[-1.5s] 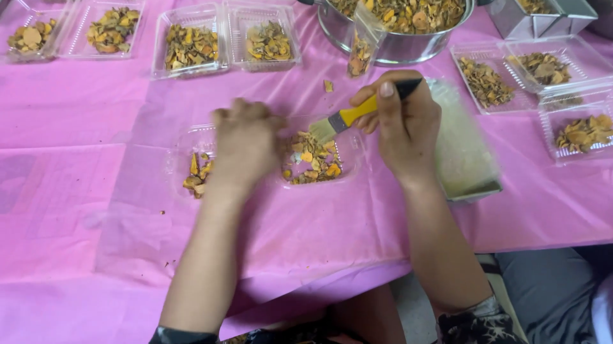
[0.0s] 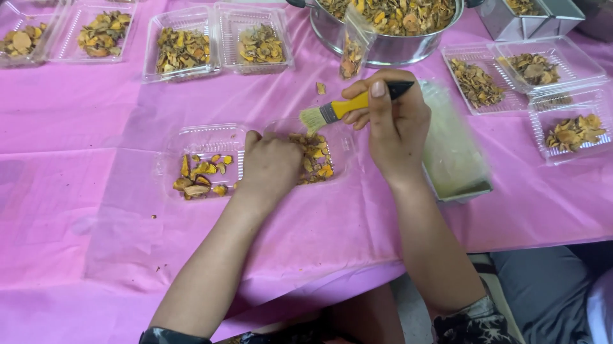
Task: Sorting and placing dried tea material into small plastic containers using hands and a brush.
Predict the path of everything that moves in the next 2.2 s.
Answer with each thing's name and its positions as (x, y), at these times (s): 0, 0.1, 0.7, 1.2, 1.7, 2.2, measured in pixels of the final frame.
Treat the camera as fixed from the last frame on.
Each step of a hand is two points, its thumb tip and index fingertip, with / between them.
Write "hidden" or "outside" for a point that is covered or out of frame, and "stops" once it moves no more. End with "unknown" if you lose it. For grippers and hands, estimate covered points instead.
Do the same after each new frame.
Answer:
yellow-handled brush: (352, 104) (353, 106) (348, 107) (339, 125) (337, 114) (337, 113)
left hand: (294, 159)/(291, 161) (296, 158)/(290, 160) (296, 154)/(290, 156) (267, 125)/(273, 122) (253, 149)/(250, 131) (266, 145)/(265, 144)
right hand: (383, 81)/(370, 85) (381, 81)/(369, 85) (374, 82)/(363, 87) (360, 126)/(349, 115) (359, 104)/(349, 100) (356, 99)/(349, 100)

